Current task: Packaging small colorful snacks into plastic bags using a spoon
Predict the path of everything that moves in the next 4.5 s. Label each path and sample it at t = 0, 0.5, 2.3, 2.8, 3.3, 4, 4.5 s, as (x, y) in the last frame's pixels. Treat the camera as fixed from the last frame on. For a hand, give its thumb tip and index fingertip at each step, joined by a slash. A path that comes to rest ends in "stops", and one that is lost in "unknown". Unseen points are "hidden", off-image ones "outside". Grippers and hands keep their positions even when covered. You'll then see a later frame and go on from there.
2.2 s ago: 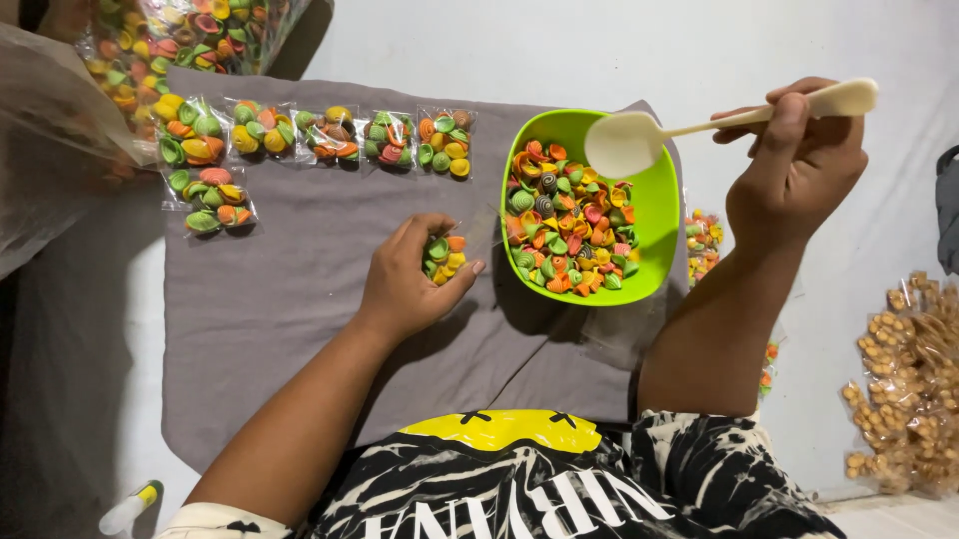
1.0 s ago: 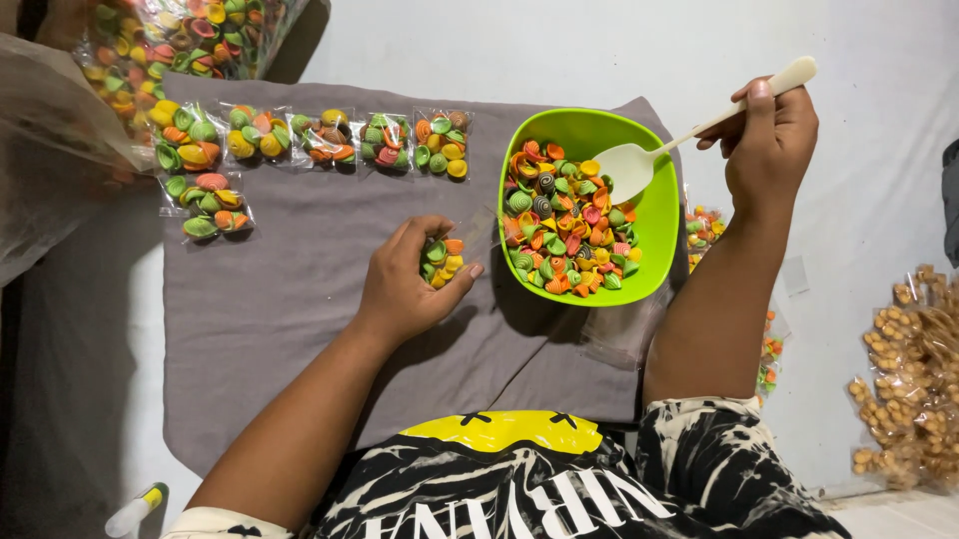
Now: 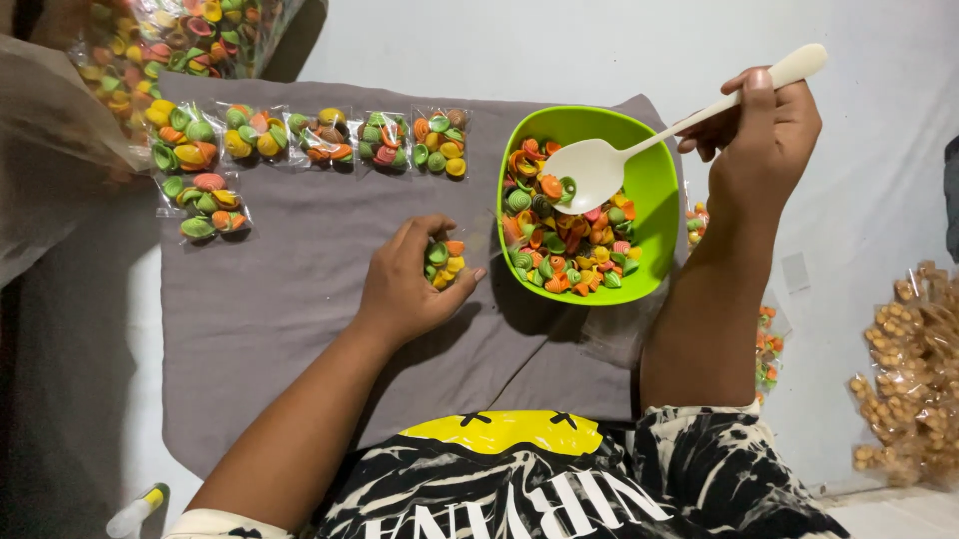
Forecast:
white plastic spoon: (677, 129) (590, 175) (680, 156) stops
small clear bag of colorful snacks: (445, 260) (448, 260) (437, 278) (478, 387) (440, 342) (437, 323) (432, 257)
small clear plastic bag: hidden hidden hidden (537, 379) (561, 342) (498, 353) (524, 345)
left hand: (476, 272)/(451, 229) (478, 273)/(451, 228) (457, 302)/(460, 255) (469, 413)/(548, 391) (449, 384)/(517, 344) (443, 354)/(495, 328) (436, 251)/(447, 222)
right hand: (758, 74)/(729, 95) (648, 136)/(631, 141) outside outside/(956, 340) (633, 408)/(618, 306) (526, 371)/(530, 315) (558, 355)/(586, 357)

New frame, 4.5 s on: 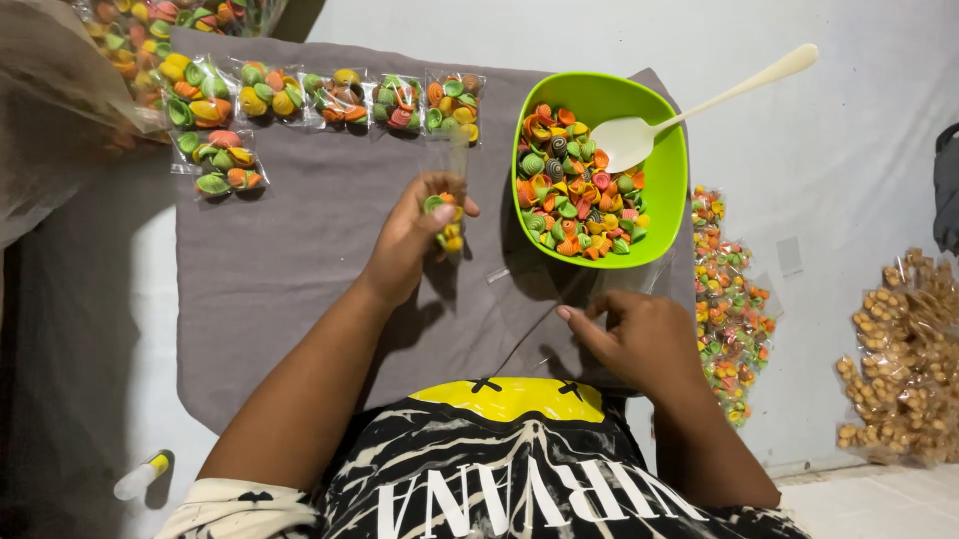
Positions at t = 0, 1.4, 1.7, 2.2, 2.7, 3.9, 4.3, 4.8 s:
white plastic spoon: (698, 108) (705, 114) (704, 113) (698, 113) (706, 109) (714, 112) (691, 117) (719, 113)
left hand: (450, 211)/(459, 185) (468, 199)/(474, 200) (473, 208)/(477, 200) (476, 219)/(479, 204) stops
right hand: (568, 316)/(594, 320) (749, 98)/(728, 104) (749, 99)/(727, 106) (743, 97)/(720, 106) (733, 109)/(709, 115) (752, 104)/(728, 114) (731, 102)/(710, 108) (763, 106)/(746, 108)

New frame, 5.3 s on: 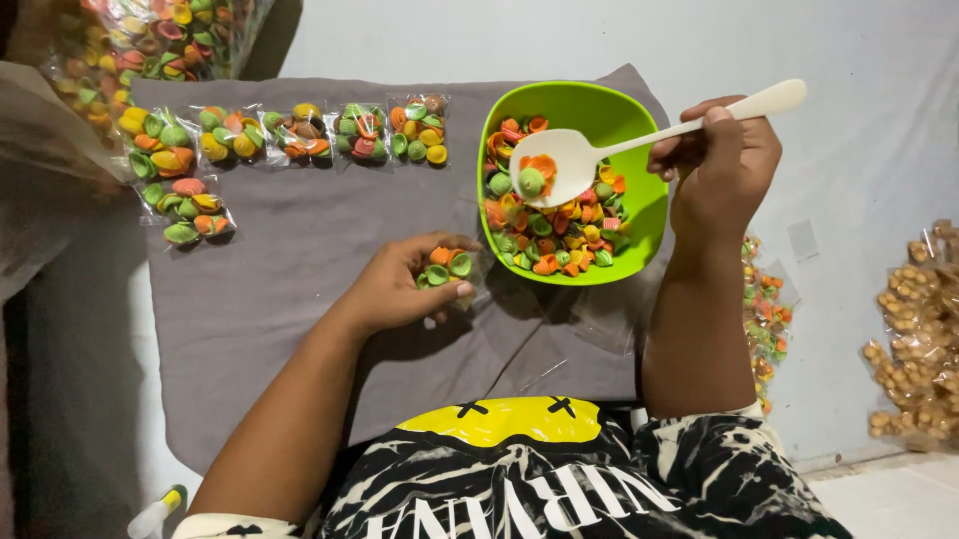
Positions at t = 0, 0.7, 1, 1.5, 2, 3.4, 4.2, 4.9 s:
white plastic spoon: (653, 138) (718, 124) (681, 130) (676, 140) stops
small clear bag of colorful snacks: (447, 273) (452, 254) (448, 247) (413, 234) (431, 259) (451, 288) (458, 307) (453, 288)
left hand: (469, 290)/(479, 250) (462, 273)/(471, 247) (433, 241)/(458, 227) (436, 247)/(432, 219) (448, 260)/(452, 233) (453, 263)/(468, 256) (456, 274)/(472, 278) (474, 289)/(478, 268)
right hand: (716, 114)/(689, 121) (773, 123)/(749, 122) (700, 112)/(688, 111) (837, 138)/(885, 108) (508, 309)/(511, 264) (482, 262)/(487, 261) (480, 274)/(470, 265) (477, 304)/(459, 289)

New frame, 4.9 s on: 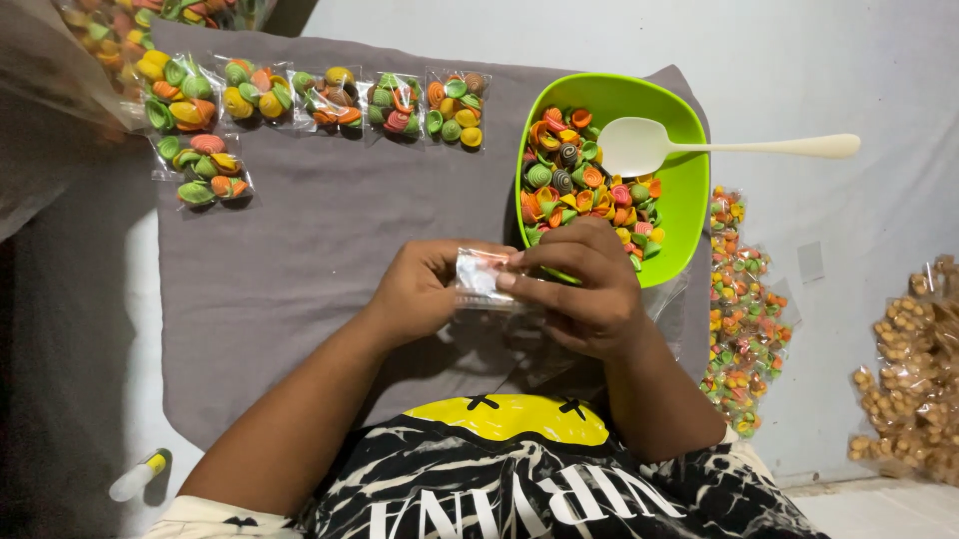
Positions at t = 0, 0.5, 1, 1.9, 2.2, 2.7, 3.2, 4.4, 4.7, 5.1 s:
small clear bag of colorful snacks: (487, 280) (476, 263) (478, 236) (320, 224) (348, 235) (332, 220) (292, 178) (277, 172) stops
left hand: (504, 282)/(509, 260) (467, 231)/(496, 232) (475, 246)/(479, 197) (325, 232)/(323, 214) (384, 288)/(363, 244) (351, 267)/(352, 248) (330, 244)/(327, 188) (352, 251)/(308, 183) (463, 320)/(448, 270) (502, 305)/(496, 289)
right hand: (521, 302)/(501, 283) (507, 277)/(492, 270) (494, 276)/(484, 259) (515, 271)/(505, 255) (518, 267)/(509, 253) (518, 272)/(510, 251) (518, 276)/(510, 252) (521, 276)/(512, 251) (576, 271)/(572, 227) (613, 259)/(603, 216)

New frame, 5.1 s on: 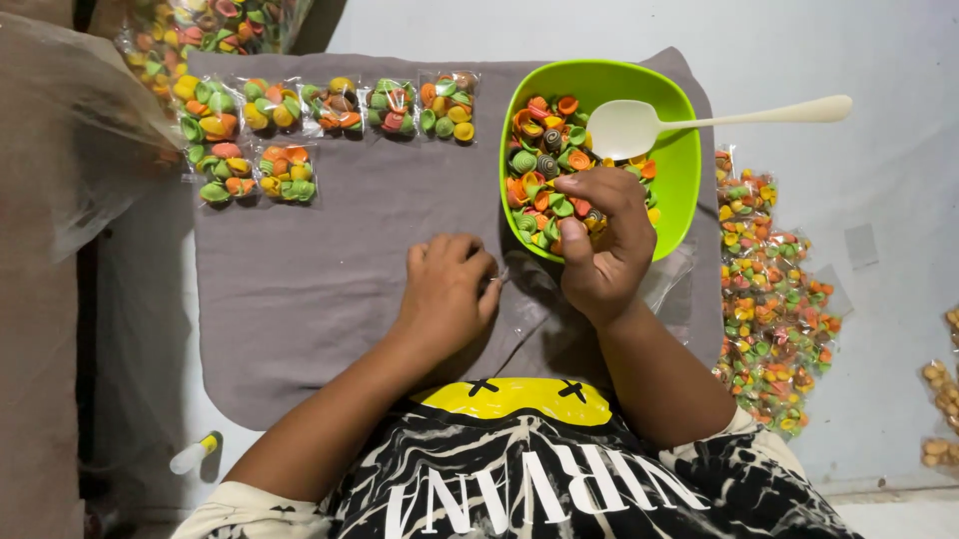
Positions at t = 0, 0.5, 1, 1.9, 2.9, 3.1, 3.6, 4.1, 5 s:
small clear plastic bag: (527, 311) (476, 290) (466, 268) (444, 267) (456, 256) (459, 258) (454, 255) (459, 252) (437, 256)
left hand: (496, 287)/(489, 273) (450, 264)/(447, 243) (460, 252)/(460, 253) (442, 244)/(472, 253) (458, 270)/(449, 233) (444, 247)/(441, 239) (436, 234)/(451, 229) (444, 250)/(433, 219) (462, 262)/(444, 227)
right hand: (567, 226)/(560, 187) (478, 261)/(488, 258) (476, 251)/(479, 242) (469, 266)/(459, 222) (490, 252)/(497, 246) (491, 254)/(501, 245) (486, 253)/(488, 244) (491, 260)/(475, 254) (455, 284)/(468, 256)

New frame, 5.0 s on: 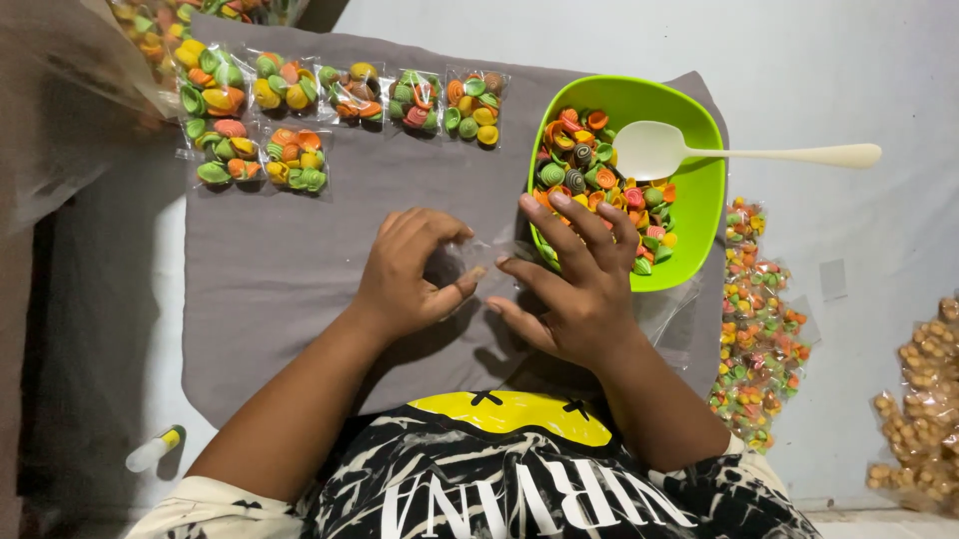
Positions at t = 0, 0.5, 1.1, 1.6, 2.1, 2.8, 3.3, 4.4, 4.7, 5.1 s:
white plastic spoon: (742, 154) (742, 154) (747, 159) (744, 171) (754, 165) (725, 192) (672, 207) (716, 219) (744, 166) (734, 164)
small clear plastic bag: (474, 269) (467, 256) (466, 248) (467, 244) (470, 249) (480, 256) (488, 257) (467, 257) (457, 255) (449, 257)
left hand: (488, 274)/(471, 236) (479, 263)/(466, 231) (479, 263)/(466, 227) (481, 257)/(468, 222) (485, 271)/(476, 227) (499, 278)/(486, 233) (510, 276)/(492, 230) (494, 273)/(471, 230) (487, 272)/(464, 225) (481, 271)/(460, 226)
right hand: (485, 299)/(500, 270) (718, 212)/(746, 171) (787, 154)/(766, 152) (777, 172)/(752, 173) (792, 160)/(774, 156) (774, 181)/(752, 179) (721, 188)/(698, 189) (759, 224)/(740, 212) (787, 169)/(756, 171) (773, 160)/(744, 158)

